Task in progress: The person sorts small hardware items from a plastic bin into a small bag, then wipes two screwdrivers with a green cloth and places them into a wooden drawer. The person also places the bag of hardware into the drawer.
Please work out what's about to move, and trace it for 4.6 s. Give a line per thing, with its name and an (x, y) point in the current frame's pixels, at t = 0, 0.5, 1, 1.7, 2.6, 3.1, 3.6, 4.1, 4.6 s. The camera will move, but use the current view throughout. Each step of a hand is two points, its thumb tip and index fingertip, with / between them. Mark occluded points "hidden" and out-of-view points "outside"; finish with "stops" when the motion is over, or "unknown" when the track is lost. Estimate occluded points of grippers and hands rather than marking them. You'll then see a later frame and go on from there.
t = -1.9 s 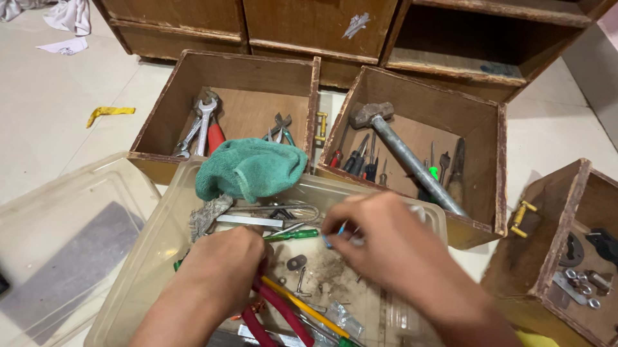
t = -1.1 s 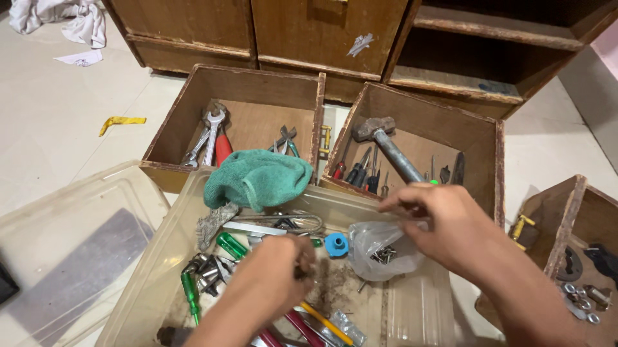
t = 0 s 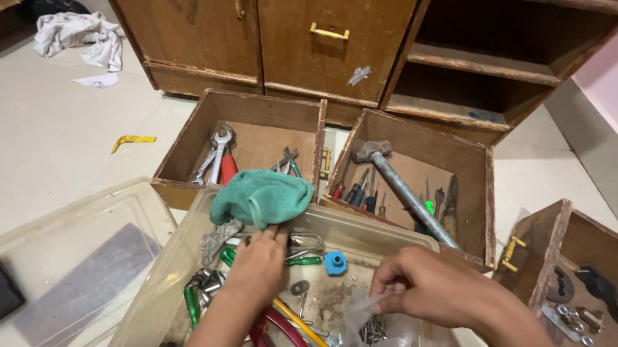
small clear plastic bag of screws: (372, 323) (377, 322) (373, 317) (363, 326) (337, 296) (332, 297) (333, 300) stops
flat silver metal bar: (235, 242) hidden hidden (233, 269) stops
left hand: (278, 262)/(284, 232) (265, 279)/(266, 267) (283, 245)/(276, 241) (346, 303)/(318, 298) (298, 297)/(302, 285) (295, 299)/(302, 286) (297, 308)/(299, 289) (292, 296)/(297, 286) (293, 300)/(298, 286)
right hand: (369, 312)/(378, 305) (373, 311)/(383, 300) (372, 315)/(379, 303) (357, 318)/(364, 306) (362, 278)/(361, 273) (320, 255)/(320, 249) (319, 253)/(319, 239) (338, 257)/(338, 251) (331, 257)/(338, 252)

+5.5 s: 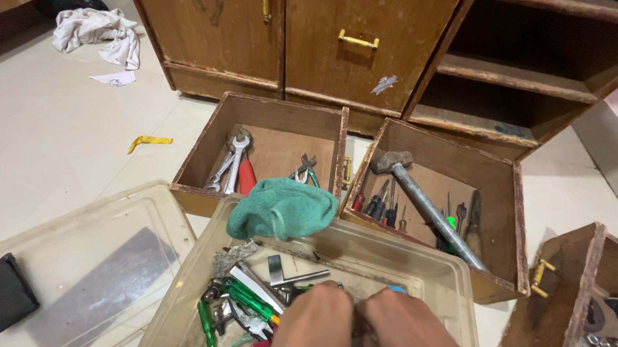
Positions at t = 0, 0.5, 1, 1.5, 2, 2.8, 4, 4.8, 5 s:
small clear plastic bag of screws: (368, 322) (372, 319) hidden hidden hidden (371, 325) (379, 296) (393, 284) (393, 284)
left hand: (343, 317)/(337, 312) (356, 315)/(342, 312) (362, 322)/(361, 322) (356, 330)/(351, 331) (354, 330)/(348, 327) (345, 324)/(341, 324) (348, 315)/(345, 307) (282, 273)/(278, 271) (282, 267)/(281, 266)
right hand: (373, 335)/(366, 326) (371, 293)/(364, 288) (306, 264)/(300, 259) (307, 266)/(306, 256) (306, 260)/(304, 255) (335, 262)/(338, 257) (409, 270)/(413, 271) (317, 264)/(314, 259) (317, 264)/(313, 260)

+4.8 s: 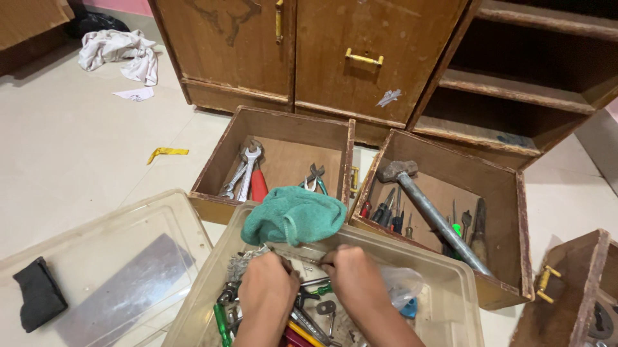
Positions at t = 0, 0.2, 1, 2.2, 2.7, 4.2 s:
small clear plastic bag of screws: (401, 286) (401, 286) (401, 286) (376, 299) (381, 303) (388, 301)
left hand: (291, 274)/(287, 272) (291, 268)/(290, 268) (297, 259)/(286, 261) (318, 244)/(310, 251) (361, 259)/(363, 268) (332, 264)/(325, 266)
right hand: (324, 266)/(321, 261) (324, 265)/(320, 262) (343, 266)/(346, 258) (395, 273)/(392, 262) (383, 275)/(385, 263) (402, 278)/(404, 261)

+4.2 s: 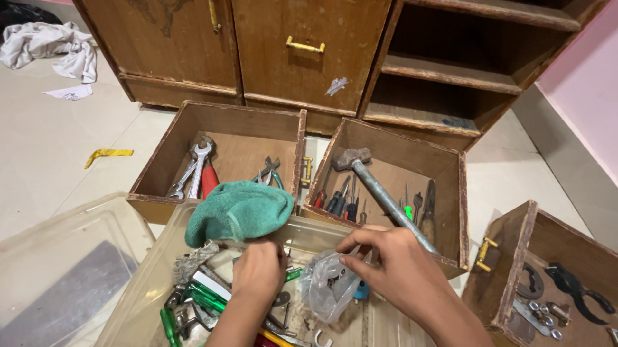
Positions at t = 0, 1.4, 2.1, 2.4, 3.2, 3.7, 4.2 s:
small clear plastic bag of screws: (328, 286) (328, 288) (331, 285) (333, 286) (355, 290) stops
left hand: (286, 256)/(279, 259) (312, 247)/(311, 252) (294, 260)/(284, 259) (327, 258)/(324, 251) (380, 263)/(387, 257) (514, 283)/(527, 285) (550, 300)/(536, 312)
right hand: (341, 262)/(344, 245) (337, 253)/(331, 240) (347, 247)/(341, 239) (353, 255)/(353, 250) (390, 262)/(376, 259) (591, 317)/(584, 321) (561, 318)/(542, 312)

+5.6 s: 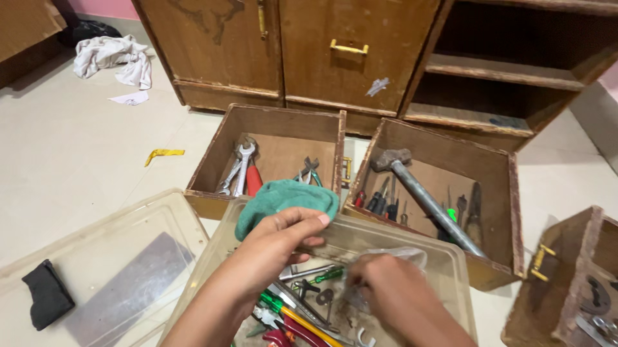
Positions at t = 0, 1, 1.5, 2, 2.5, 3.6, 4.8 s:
small clear plastic bag of screws: (379, 270) (367, 282) (366, 282) (365, 286) (365, 286) (366, 285) (338, 272)
screwdriver with green handle and yellow shaft: (282, 308) (282, 308) (282, 308) (282, 308) (316, 280) (319, 275) (319, 275)
flat silver metal bar: (283, 285) (283, 285) (283, 285) (283, 285) (313, 289) (300, 297) (300, 297)
left hand: (325, 216)/(330, 223) (254, 283)/(255, 279) (340, 314)/(331, 300) (255, 277)/(247, 277) (271, 235)/(277, 235) (223, 245)/(237, 237) (310, 254)/(293, 252)
right hand: (364, 295)/(350, 283) (378, 282)/(372, 265) (372, 283)/(364, 266) (367, 283)/(363, 268) (371, 283)/(363, 268) (376, 281)/(366, 264) (366, 247)/(361, 237)

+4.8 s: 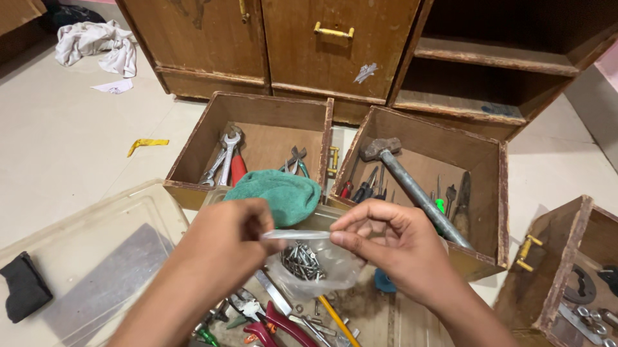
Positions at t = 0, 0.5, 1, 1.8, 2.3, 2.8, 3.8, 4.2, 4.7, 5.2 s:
small clear plastic bag of screws: (311, 265) (250, 265) (250, 263) (251, 267) (252, 266) (250, 264) (288, 280) (311, 282) (317, 274) (334, 268)
blue plastic cap: (384, 281) (382, 278) (382, 246) (350, 278) (343, 270) (343, 270) (343, 270) hidden hidden hidden
left hand: (282, 248)/(264, 246) (228, 243)/(219, 238) (231, 240)/(222, 235) (237, 239)/(225, 237) (237, 239)/(227, 237) (238, 238)/(225, 236) (281, 248)/(264, 253) (284, 264)/(271, 265) (265, 269)/(285, 248) (294, 270)/(275, 253)
right hand: (337, 240)/(333, 230) (384, 271)/(379, 255) (398, 251)/(398, 245) (358, 280)/(359, 269) (373, 241)/(374, 239) (389, 275)/(387, 268) (320, 278)/(323, 264) (365, 271)/(358, 264) (368, 280)/(362, 275) (384, 276)/(402, 259)

